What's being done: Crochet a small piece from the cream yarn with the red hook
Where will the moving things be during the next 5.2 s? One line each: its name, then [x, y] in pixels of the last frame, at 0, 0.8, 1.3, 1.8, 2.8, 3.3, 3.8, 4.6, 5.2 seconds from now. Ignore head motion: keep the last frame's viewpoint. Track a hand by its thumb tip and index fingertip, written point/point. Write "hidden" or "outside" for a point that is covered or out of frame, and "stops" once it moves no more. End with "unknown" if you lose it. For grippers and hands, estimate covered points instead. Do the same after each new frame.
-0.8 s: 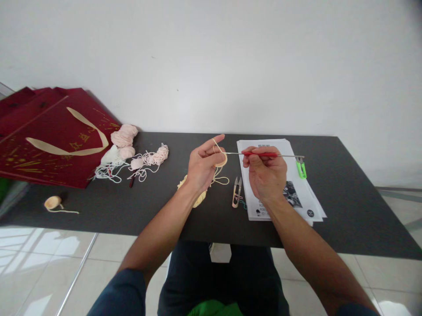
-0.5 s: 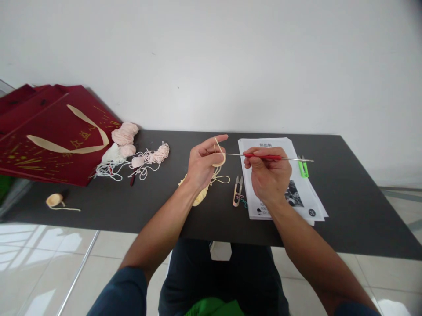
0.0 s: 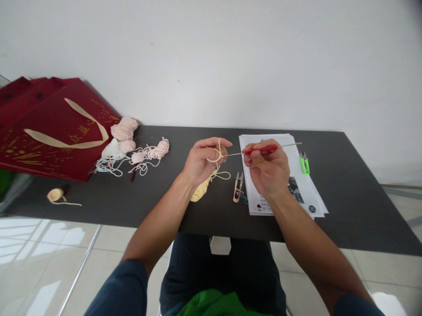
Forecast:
red crochet hook: [260, 149] [249, 148] [258, 151] [264, 153] [249, 166] [262, 154] [265, 152] [251, 148] [251, 151]
small cream crochet piece: [216, 156] [228, 154] [226, 153] [224, 152] [225, 148] [227, 154] stops
left hand: [221, 156]/[230, 144] [234, 150]/[225, 127] [232, 149]/[224, 128] [229, 148]/[222, 129] [228, 144]/[221, 130] [232, 150]/[223, 131] [228, 152]/[227, 133] [234, 148]/[228, 134] [231, 146]/[224, 129]
right hand: [253, 151]/[258, 149] [244, 147]/[246, 146] [246, 150]/[252, 149] [250, 150]/[256, 150] [235, 161]/[235, 157] [245, 153]/[252, 152] [250, 149]/[258, 149] [245, 145]/[247, 145] [241, 150]/[243, 146]

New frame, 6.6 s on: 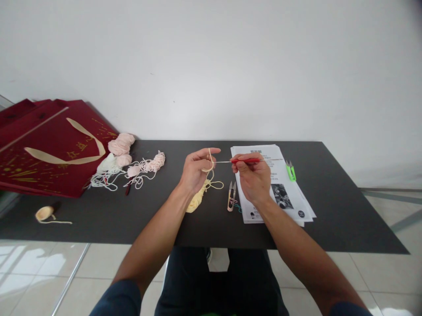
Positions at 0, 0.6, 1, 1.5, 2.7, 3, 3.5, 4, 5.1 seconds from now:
small cream crochet piece: [210, 166] [218, 163] [218, 163] [214, 162] [216, 161] [217, 162] [216, 161] [215, 161] [220, 165]
left hand: [214, 165]/[220, 151] [225, 162]/[222, 152] [224, 160]/[217, 143] [219, 158]/[214, 145] [219, 158]/[215, 147] [220, 158]/[214, 147] [219, 159]/[214, 147] [217, 158]/[212, 149] [223, 161]/[216, 145]

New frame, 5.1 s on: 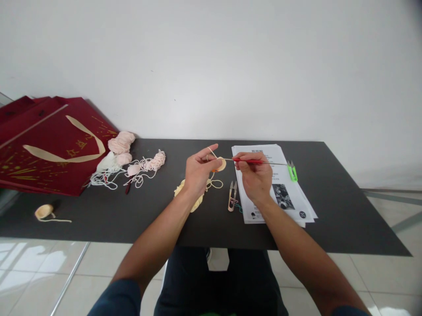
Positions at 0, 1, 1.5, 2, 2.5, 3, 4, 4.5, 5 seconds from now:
red crochet hook: [249, 161] [250, 159] [242, 159] [240, 164] [242, 162] [251, 161] [242, 159] stops
left hand: [225, 161]/[217, 144] [220, 165]/[221, 152] [224, 159]/[221, 153] [225, 159]/[221, 147] [224, 159]/[220, 146] [220, 161]/[219, 146] [223, 164]/[223, 156] [227, 161]/[223, 147] [225, 161]/[222, 148]

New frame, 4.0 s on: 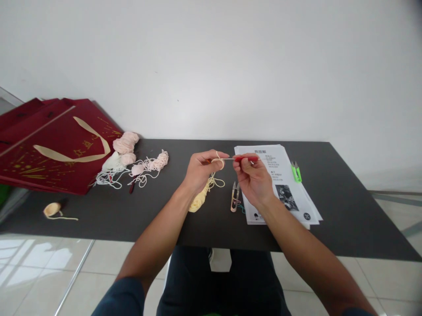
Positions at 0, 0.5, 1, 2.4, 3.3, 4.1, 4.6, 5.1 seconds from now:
red crochet hook: [245, 159] [243, 159] [246, 159] [252, 165] [241, 176] [252, 167] [251, 158] [245, 159]
left hand: [226, 164]/[226, 156] [230, 161]/[226, 147] [228, 161]/[225, 148] [222, 158]/[219, 149] [224, 157]/[218, 146] [220, 161]/[223, 160] [227, 160]/[224, 151] [226, 159]/[223, 148]
right hand: [241, 158]/[242, 157] [239, 158]/[241, 157] [240, 158]/[242, 157] [241, 162]/[247, 162] [230, 173]/[229, 169] [240, 165]/[242, 165] [243, 157]/[247, 157] [239, 157]/[241, 157]

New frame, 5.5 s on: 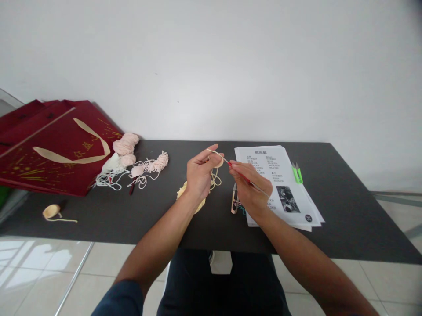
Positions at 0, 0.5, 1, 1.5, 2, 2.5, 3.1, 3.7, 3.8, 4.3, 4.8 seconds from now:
red crochet hook: [242, 175] [246, 162] [253, 163] [251, 166] [251, 166] [248, 161] [242, 161] [244, 162] [246, 163] [254, 165] [250, 172]
small cream crochet piece: [219, 162] [219, 163] [216, 164] [211, 168] [209, 169] [219, 165] [224, 165] [224, 166] [224, 166] [221, 166] [220, 163]
left hand: [223, 156]/[217, 146] [224, 159]/[221, 147] [222, 161]/[220, 148] [216, 165]/[222, 156] [213, 167]/[221, 159] [226, 165]/[224, 157] [230, 163]/[223, 145] [227, 163]/[222, 149] [226, 163]/[222, 149] [223, 162]/[220, 148] [222, 159]/[217, 149]
right hand: [232, 173]/[232, 167] [238, 163]/[240, 159] [243, 163]/[247, 161] [240, 167]/[245, 165] [240, 167]/[245, 165] [243, 160]/[245, 160] [237, 160]/[239, 159] [239, 159]/[240, 160] [240, 159]/[242, 161] [245, 161]/[249, 162] [239, 167]/[244, 166]

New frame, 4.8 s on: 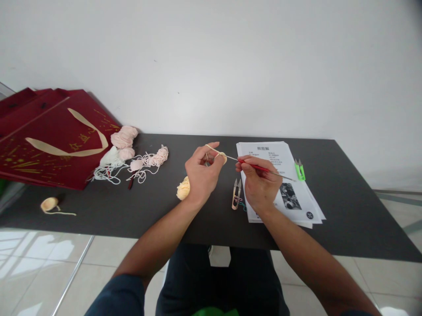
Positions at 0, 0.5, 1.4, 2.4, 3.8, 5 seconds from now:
red crochet hook: [254, 168] [245, 174] [258, 162] [250, 157] [258, 158] [245, 157]
left hand: [224, 154]/[219, 144] [226, 153]/[218, 141] [223, 159]/[225, 144] [229, 156]/[227, 146] [226, 158]/[226, 142] [230, 160]/[230, 154]
right hand: [242, 162]/[247, 162] [231, 170]/[234, 166] [245, 159]/[250, 160] [244, 154]/[245, 155] [248, 156]/[253, 155] [244, 153]/[242, 155]

